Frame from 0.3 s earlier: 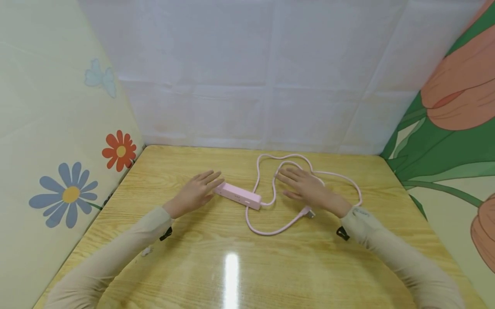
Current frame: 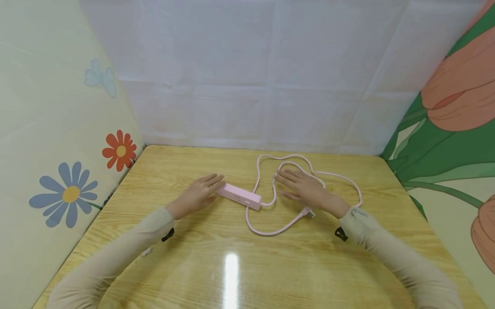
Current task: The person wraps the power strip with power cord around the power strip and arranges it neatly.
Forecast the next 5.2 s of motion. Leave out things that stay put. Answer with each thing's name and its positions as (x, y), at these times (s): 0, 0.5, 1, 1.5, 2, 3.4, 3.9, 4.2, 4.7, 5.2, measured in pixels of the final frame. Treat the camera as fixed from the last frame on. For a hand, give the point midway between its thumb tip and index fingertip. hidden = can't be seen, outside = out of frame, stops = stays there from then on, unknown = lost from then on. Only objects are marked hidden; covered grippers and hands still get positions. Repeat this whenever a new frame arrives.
pink power strip with cord: (237, 195) (237, 195) (237, 195) (239, 196) (240, 195) (239, 198) (239, 193) (241, 196) (246, 201) (249, 206)
left hand: (221, 191) (223, 193) (228, 193) (229, 195) (231, 193) (233, 198) (232, 198) (233, 200) (237, 204) (239, 207)
right hand: (281, 186) (281, 188) (279, 192) (283, 195) (286, 197) (291, 197) (292, 186) (293, 185) (292, 190) (296, 193)

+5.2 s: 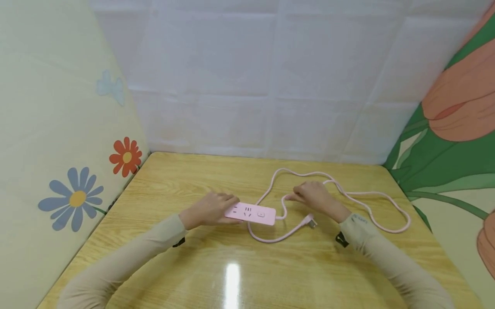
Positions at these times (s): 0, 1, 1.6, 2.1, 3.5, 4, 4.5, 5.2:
pink power strip with cord: (250, 213) (253, 208) (257, 211) (261, 216) (272, 212) (270, 204) (266, 199) (260, 192)
left hand: (240, 214) (244, 210) (247, 212) (251, 215) (263, 215) (261, 211) (257, 206) (251, 202)
right hand: (297, 201) (301, 189) (299, 189) (296, 193) (284, 188) (284, 187) (284, 190) (282, 196)

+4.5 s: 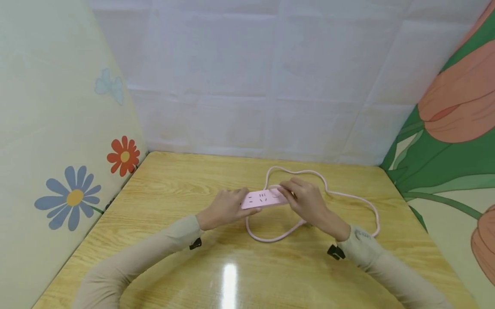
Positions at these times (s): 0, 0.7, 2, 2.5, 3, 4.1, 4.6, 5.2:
pink power strip with cord: (264, 198) (258, 192) (253, 188) (251, 186) (251, 184) (256, 193) (260, 199) (264, 210)
left hand: (255, 206) (249, 202) (244, 197) (242, 196) (242, 194) (248, 201) (253, 206) (255, 216)
right hand: (282, 190) (280, 195) (281, 209) (280, 212) (282, 213) (282, 215) (294, 219) (298, 215)

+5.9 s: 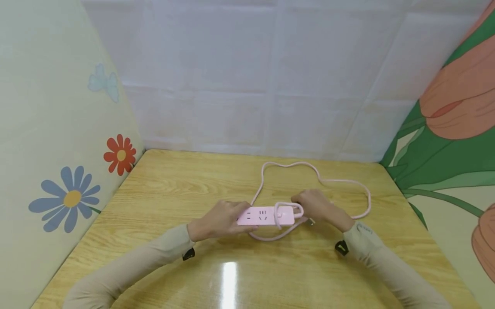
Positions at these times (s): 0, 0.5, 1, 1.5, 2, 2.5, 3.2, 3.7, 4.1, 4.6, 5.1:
pink power strip with cord: (265, 215) (265, 219) (265, 220) (265, 222) (265, 223) (267, 229) (265, 232) (269, 233) (270, 234) (267, 233) (265, 229)
left hand: (255, 222) (256, 225) (256, 226) (255, 228) (256, 228) (257, 235) (255, 238) (259, 240) (260, 239) (257, 240) (256, 236)
right hand: (299, 211) (294, 210) (296, 208) (298, 205) (295, 196) (295, 199) (292, 201) (291, 193) (296, 193) (292, 195) (288, 192)

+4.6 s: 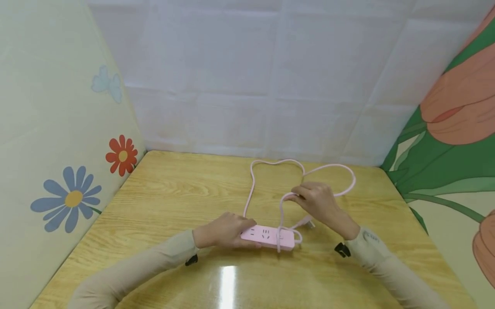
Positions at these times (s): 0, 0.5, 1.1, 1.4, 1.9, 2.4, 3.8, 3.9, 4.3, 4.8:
pink power strip with cord: (267, 236) (265, 232) (266, 232) (266, 229) (265, 215) (262, 206) (256, 195) (256, 194) (255, 192) (257, 196)
left hand: (256, 243) (256, 239) (258, 237) (258, 234) (258, 219) (254, 215) (247, 203) stops
right hand: (292, 198) (288, 195) (284, 199) (285, 201) (282, 209) (272, 222) (278, 231) (278, 231) (281, 228) (284, 234)

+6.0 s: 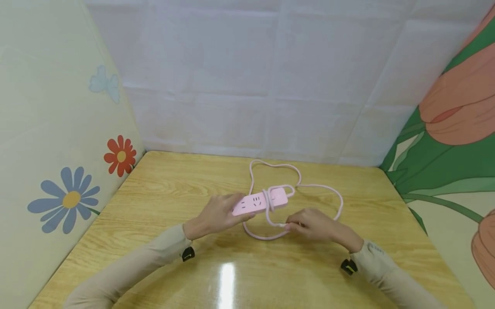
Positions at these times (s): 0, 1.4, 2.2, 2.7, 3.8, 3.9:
pink power strip with cord: (259, 202) (264, 215) (269, 223) (272, 228) (278, 243) (278, 243)
left hand: (252, 209) (257, 222) (261, 229) (264, 233) (269, 247) (270, 248)
right hand: (290, 232) (296, 223) (296, 220) (292, 211) (298, 209) (297, 209)

